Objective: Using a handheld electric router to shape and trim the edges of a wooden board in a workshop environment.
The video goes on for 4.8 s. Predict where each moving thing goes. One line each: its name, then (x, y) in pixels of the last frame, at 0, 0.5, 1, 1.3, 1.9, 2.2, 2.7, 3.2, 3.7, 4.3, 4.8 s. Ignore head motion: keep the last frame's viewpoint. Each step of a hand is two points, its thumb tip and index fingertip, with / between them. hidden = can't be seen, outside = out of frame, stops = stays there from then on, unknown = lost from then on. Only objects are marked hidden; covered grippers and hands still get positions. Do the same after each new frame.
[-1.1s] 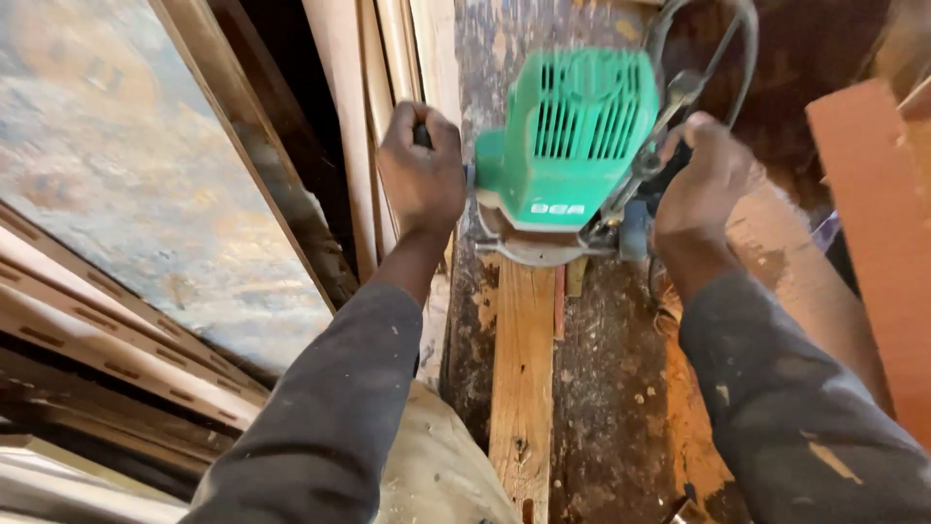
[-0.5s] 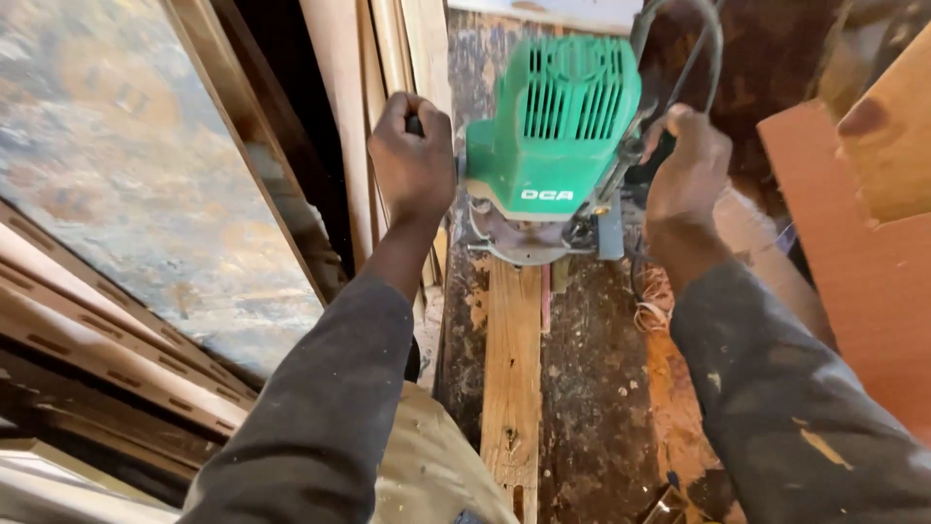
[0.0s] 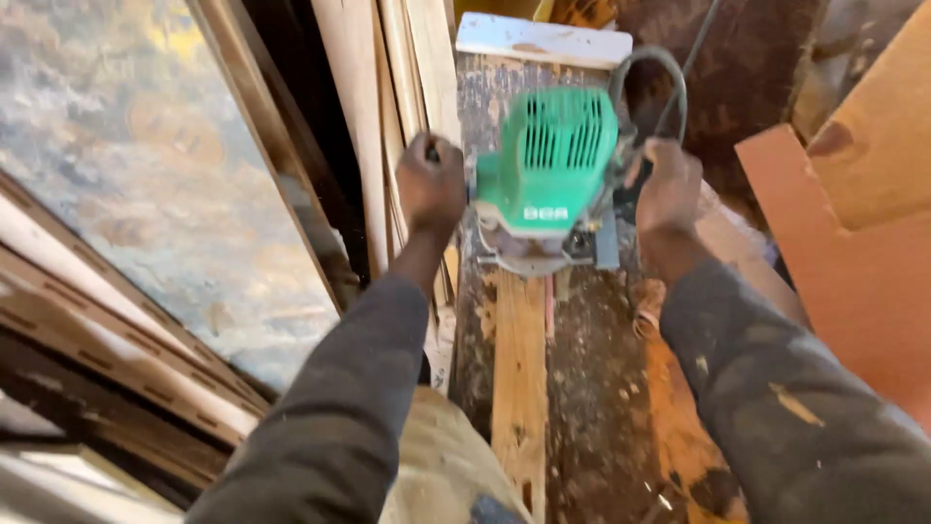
green electric plunge router: (550, 172) (552, 174) (549, 160) (553, 181) (553, 182) (557, 162) (551, 177) (556, 163) (556, 149) (554, 170) (557, 153)
left hand: (440, 148)/(451, 162) (437, 154)/(454, 156) (424, 141)/(441, 149) (437, 154)/(445, 153) (440, 154)/(449, 155) (432, 134)/(444, 136) (439, 149)/(449, 151) (437, 136)/(448, 136) (437, 121)/(449, 123) (441, 143)/(451, 147) (435, 127)/(444, 127)
right hand: (657, 139)/(636, 179) (652, 153)/(630, 176) (657, 134)/(645, 170) (643, 151)/(634, 188) (647, 155)/(634, 184) (667, 125)/(642, 163) (647, 151)/(626, 179) (660, 138)/(642, 167) (661, 114)/(643, 157) (653, 144)/(636, 173) (671, 122)/(649, 150)

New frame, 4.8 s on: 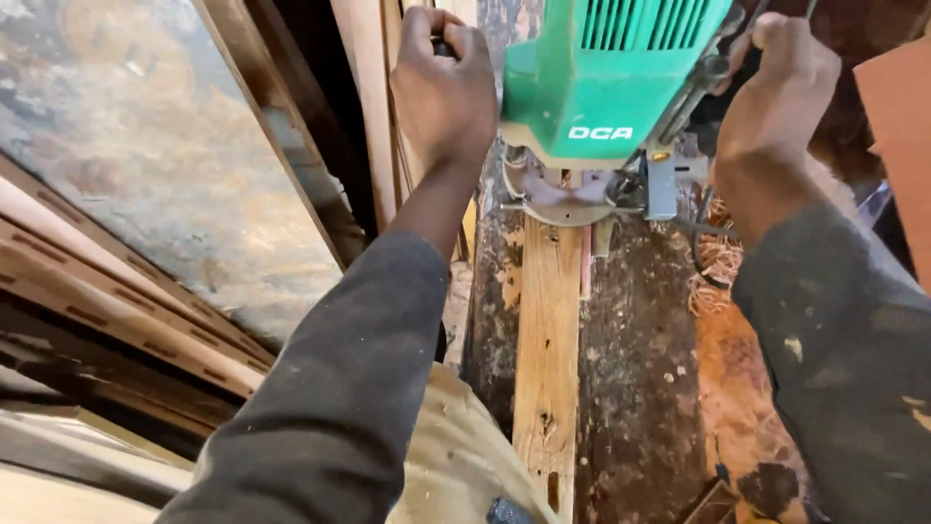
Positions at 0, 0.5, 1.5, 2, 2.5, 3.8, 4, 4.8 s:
green electric plunge router: (612, 76) (604, 99) (616, 108) (605, 122) (613, 117) (608, 127) (603, 124) (620, 52)
left hand: (449, 36)/(461, 37) (458, 56)/(470, 66) (450, 65)/(466, 68) (456, 83)/(470, 90) (448, 74)/(461, 84) (451, 86)/(469, 93) (456, 82)/(470, 86) (454, 6)/(476, 21)
right hand: (779, 28)/(736, 73) (733, 71)/(712, 100) (778, 60)/(736, 115) (745, 87)/(712, 135) (767, 71)/(732, 124) (756, 84)/(720, 131) (744, 81)/(705, 129) outside/(744, 47)

